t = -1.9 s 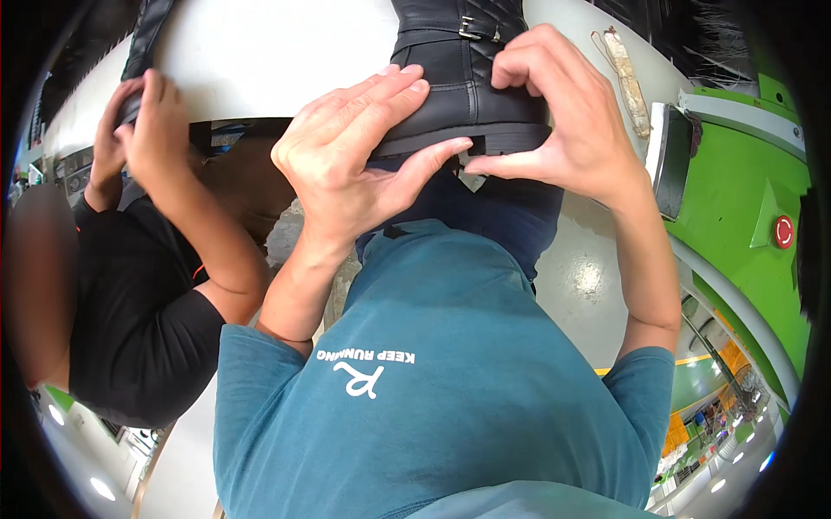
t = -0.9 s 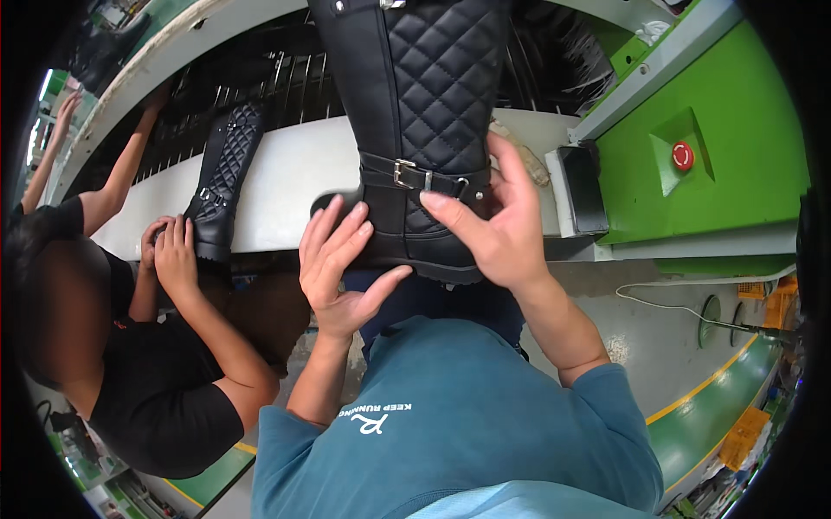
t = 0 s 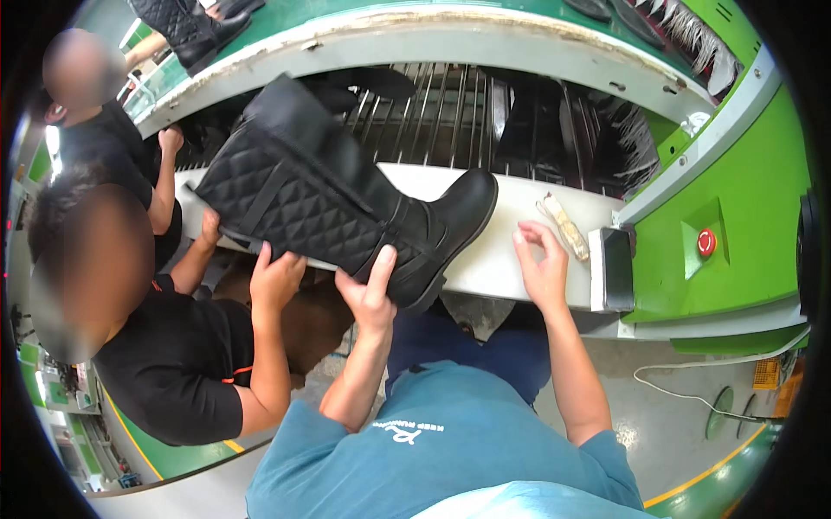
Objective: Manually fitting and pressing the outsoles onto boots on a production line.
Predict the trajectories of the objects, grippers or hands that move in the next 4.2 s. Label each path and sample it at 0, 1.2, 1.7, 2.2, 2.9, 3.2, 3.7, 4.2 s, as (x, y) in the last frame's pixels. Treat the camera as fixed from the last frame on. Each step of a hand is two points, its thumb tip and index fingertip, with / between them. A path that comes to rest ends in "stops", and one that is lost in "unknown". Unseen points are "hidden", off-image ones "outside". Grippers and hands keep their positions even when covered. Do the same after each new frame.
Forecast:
black rubber outsole: hidden hidden outside (547, 79) (455, 227) (460, 230) (461, 229) (471, 207)
black quilted tall boot: hidden hidden hidden hidden (609, 137) (602, 126) (592, 137) (593, 162)
left hand: (383, 249)/(367, 229) outside outside unknown
right hand: (516, 238)/(522, 226) (497, 240)/(502, 239) (491, 235)/(495, 236) (496, 240)/(500, 238) (600, 182)/(602, 149) (591, 150)/(604, 148) (608, 108)/(614, 115) (649, 104)/(634, 120)

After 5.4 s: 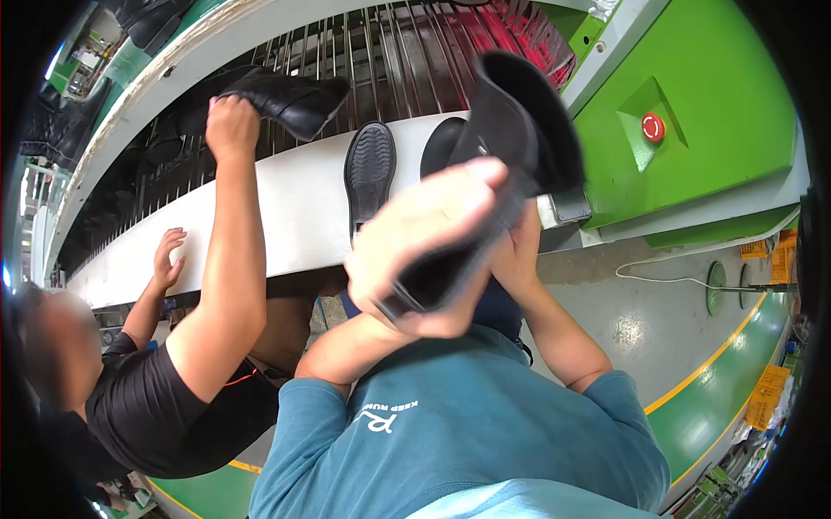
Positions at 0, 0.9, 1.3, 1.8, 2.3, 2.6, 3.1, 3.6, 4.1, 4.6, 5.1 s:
black quilted tall boot: (500, 169) (489, 266) (489, 266) (497, 263) (498, 263) (495, 267) (498, 273) (499, 274) (498, 275) (498, 276) (491, 272)
left hand: (484, 235)/(492, 193) (460, 172)/(425, 105) (481, 193)/(430, 120) (494, 199)/(454, 140) (496, 200)/(460, 143) (490, 195)/(451, 141) (495, 198)/(464, 144) (488, 178)/(445, 119) (489, 186)/(455, 133) (496, 187)/(443, 132) (475, 191)/(429, 141)
right hand: (484, 198)/(493, 173) (452, 185)/(464, 125) (466, 203)/(478, 124) (463, 202)/(490, 135) (463, 191)/(484, 136) (454, 190)/(476, 131) (466, 191)/(487, 136) (457, 183)/(476, 120) (460, 187)/(477, 124) (459, 186)/(483, 127) (437, 196)/(458, 132)

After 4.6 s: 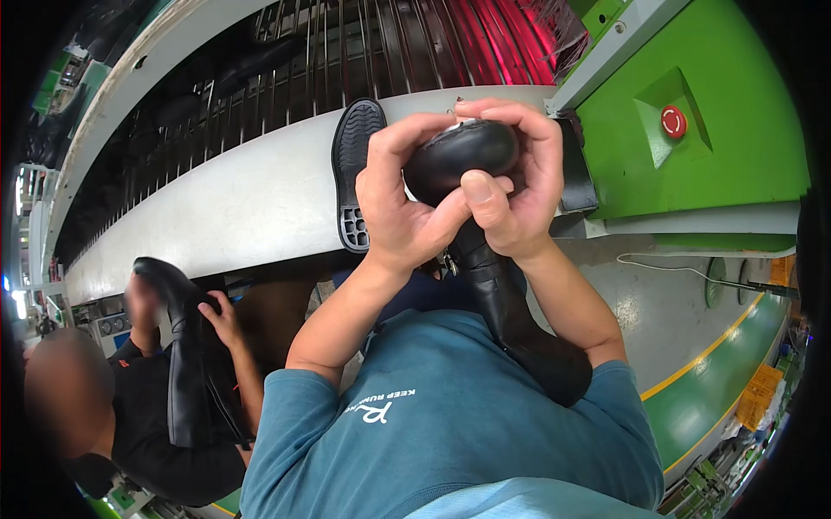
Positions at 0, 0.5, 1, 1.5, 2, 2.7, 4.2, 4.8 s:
black rubber outsole: (352, 169) (352, 169) (352, 169) (363, 181) (373, 162) (331, 148) (332, 155) (347, 158)
black quilted tall boot: (496, 283) (488, 277) (474, 253) (497, 224) (529, 240) (464, 313) (455, 315) (462, 328)
left hand: (497, 179)/(436, 115) (473, 182)/(420, 125) (444, 124)/(402, 67) (380, 96)/(348, 68) (350, 95)/(339, 87) (389, 161)/(358, 94) (412, 190)/(366, 107) (397, 203)/(381, 124)
right hand: (454, 180)/(483, 111) (429, 191)/(455, 115) (468, 140)/(426, 127) (489, 108)/(419, 132) (513, 129)/(433, 157) (472, 218)/(407, 221) (472, 224)/(404, 228) (480, 243)/(410, 234)

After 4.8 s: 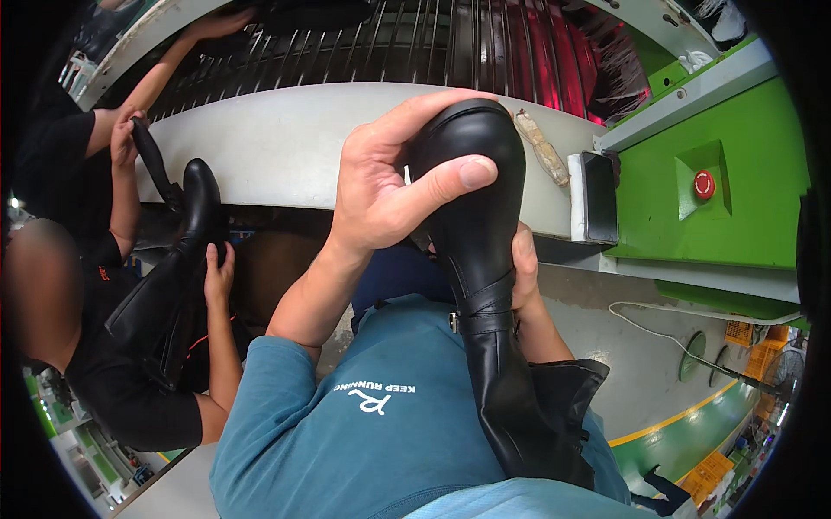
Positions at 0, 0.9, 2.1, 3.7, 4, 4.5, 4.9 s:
black rubber outsole: (439, 117) (455, 123) (444, 131) (416, 188) (483, 227) (448, 219) (445, 220)
black quilted tall boot: (491, 309) (485, 326) (494, 308) (595, 164) (505, 137) (463, 150) (461, 150)
left hand: (482, 168)/(483, 98) (507, 199)/(483, 96) (445, 194)/(391, 92) (440, 237)/(455, 127) (436, 239)/(434, 182) (435, 235)/(426, 188) (440, 233)/(432, 184)
right hand: (525, 235)/(450, 216) (521, 257)/(450, 223) (472, 247)/(520, 210) (595, 187)/(598, 159) (540, 141)/(543, 170) (461, 233)/(463, 197) (459, 225)/(460, 203)

